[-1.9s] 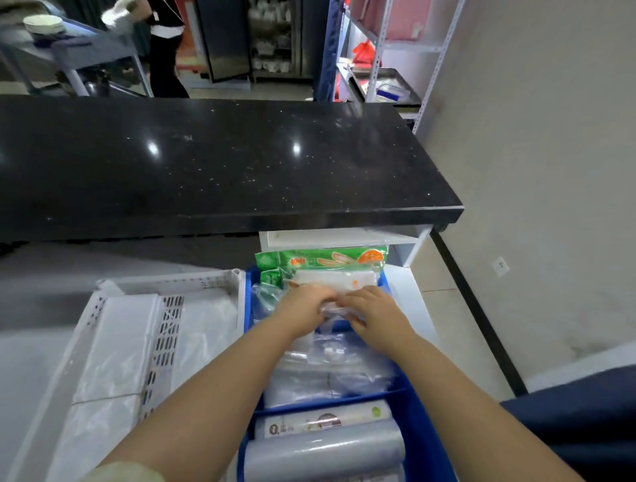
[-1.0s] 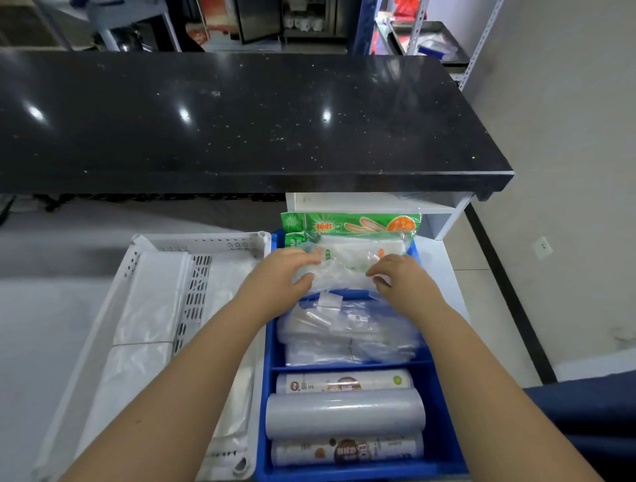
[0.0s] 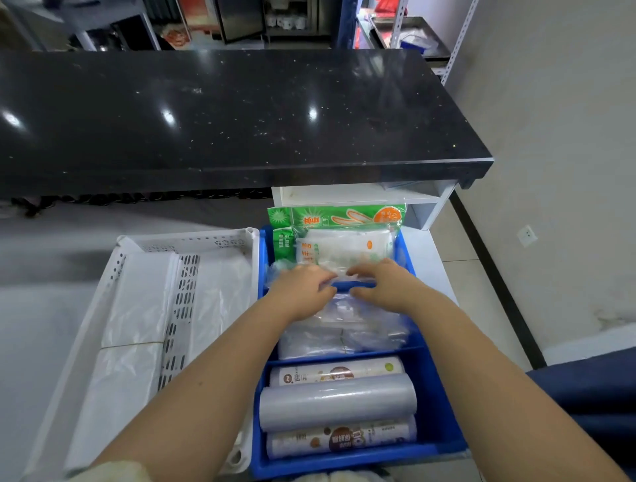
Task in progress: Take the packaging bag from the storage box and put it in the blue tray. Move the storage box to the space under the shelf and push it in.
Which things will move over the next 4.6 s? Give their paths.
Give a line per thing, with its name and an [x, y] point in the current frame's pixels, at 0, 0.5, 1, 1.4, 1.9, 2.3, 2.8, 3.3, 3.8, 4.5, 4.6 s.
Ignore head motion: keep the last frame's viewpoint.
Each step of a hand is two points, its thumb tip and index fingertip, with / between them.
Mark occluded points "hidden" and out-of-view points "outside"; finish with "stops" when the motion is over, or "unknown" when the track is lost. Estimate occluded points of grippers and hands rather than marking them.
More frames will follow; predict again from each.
clear plastic packaging bag: [340, 266] [340, 264] [338, 263] [331, 244] stops
left hand: [332, 286]/[334, 284] [329, 296]/[332, 271] [330, 293]/[333, 281] [264, 286]/[264, 262] outside outside outside outside outside outside outside
right hand: [353, 288]/[348, 276] [337, 292]/[352, 295] [335, 282]/[343, 275] [307, 266]/[304, 247] outside outside outside outside outside outside outside

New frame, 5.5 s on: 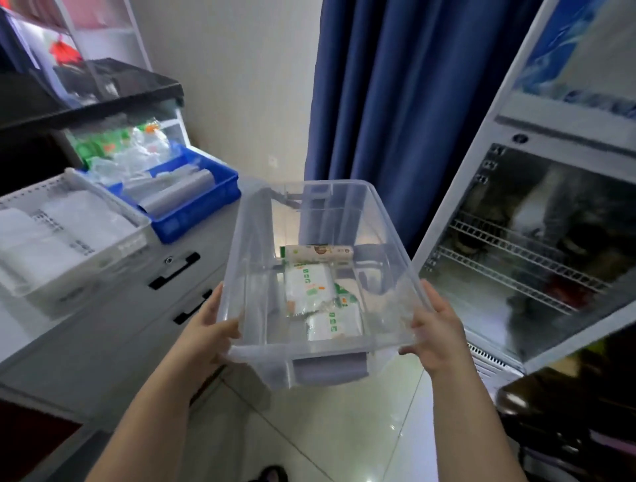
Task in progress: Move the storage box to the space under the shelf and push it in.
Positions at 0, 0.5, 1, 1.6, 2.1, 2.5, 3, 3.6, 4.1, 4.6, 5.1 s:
clear plastic storage box: [318, 278] [315, 143] [273, 108] [217, 96] [156, 82] [98, 84] [19, 73] outside [14, 90] [37, 93] [56, 109]
left hand: [235, 334]/[235, 278] [270, 151]/[258, 128] [254, 121]/[237, 105] [208, 109]/[191, 92] [153, 85]/[136, 80] [94, 84]/[74, 78] [10, 71]/outside outside outside outside/[3, 73] [24, 91]/[29, 91]
right hand: [410, 319]/[412, 280] [371, 138]/[379, 126] [323, 102]/[322, 89] [258, 85]/[251, 73] [196, 71]/[185, 61] [136, 71]/[122, 63] [54, 61]/[54, 61] [16, 63]/[17, 62] [22, 81]/[32, 80] [33, 91]/[45, 90] [41, 106]/[50, 106]

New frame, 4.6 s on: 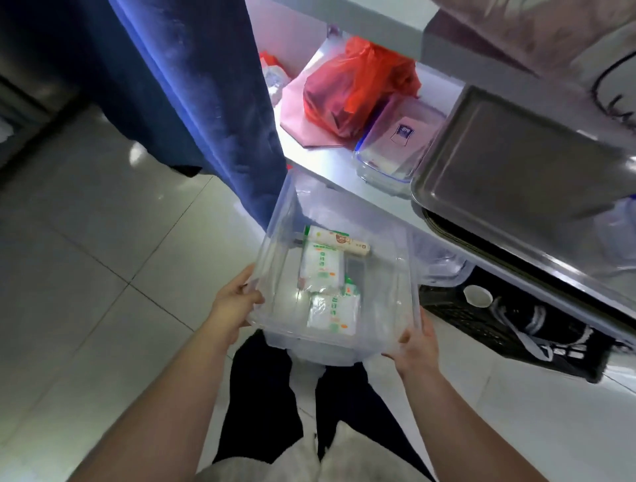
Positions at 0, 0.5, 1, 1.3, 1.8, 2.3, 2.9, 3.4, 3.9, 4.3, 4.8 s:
clear plastic storage box: [338, 270] [333, 250] [343, 230] [336, 224] stops
clear plastic box lid: [440, 260] [440, 260] [440, 260] [440, 260] [440, 260] [429, 262] [405, 257] [388, 256] [396, 265] [384, 260] [364, 243]
left hand: [260, 304]/[262, 266] [263, 235]/[265, 224] [282, 209]/[285, 197] [311, 238]/[319, 222] [430, 271]/[433, 259] [477, 283]/[478, 277] [396, 291]/[425, 269] unknown
right hand: [401, 333]/[414, 304] [353, 303]/[367, 291] [365, 272]/[378, 267] [380, 279]/[388, 276] [406, 305]/[404, 300] [413, 274]/[409, 267] [394, 288]/[390, 283] [398, 311]/[402, 305] [391, 319]/[402, 315] [389, 323]/[408, 320] [380, 308]/[411, 302]

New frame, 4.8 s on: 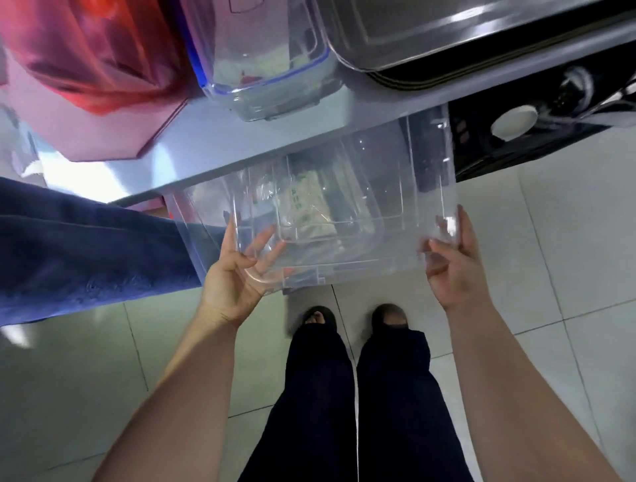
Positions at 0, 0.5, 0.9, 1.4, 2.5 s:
clear plastic box lid: [343, 199] [270, 221] [274, 220] [264, 202] [264, 200]
left hand: [260, 266]/[245, 212] [213, 290]/[183, 259] [225, 300]/[228, 306] [205, 255]/[210, 264] [269, 247]/[255, 223]
right hand: [426, 246]/[453, 206] [357, 227]/[374, 188] [371, 239]/[368, 241] [343, 206]/[364, 205] [300, 242]/[291, 214]

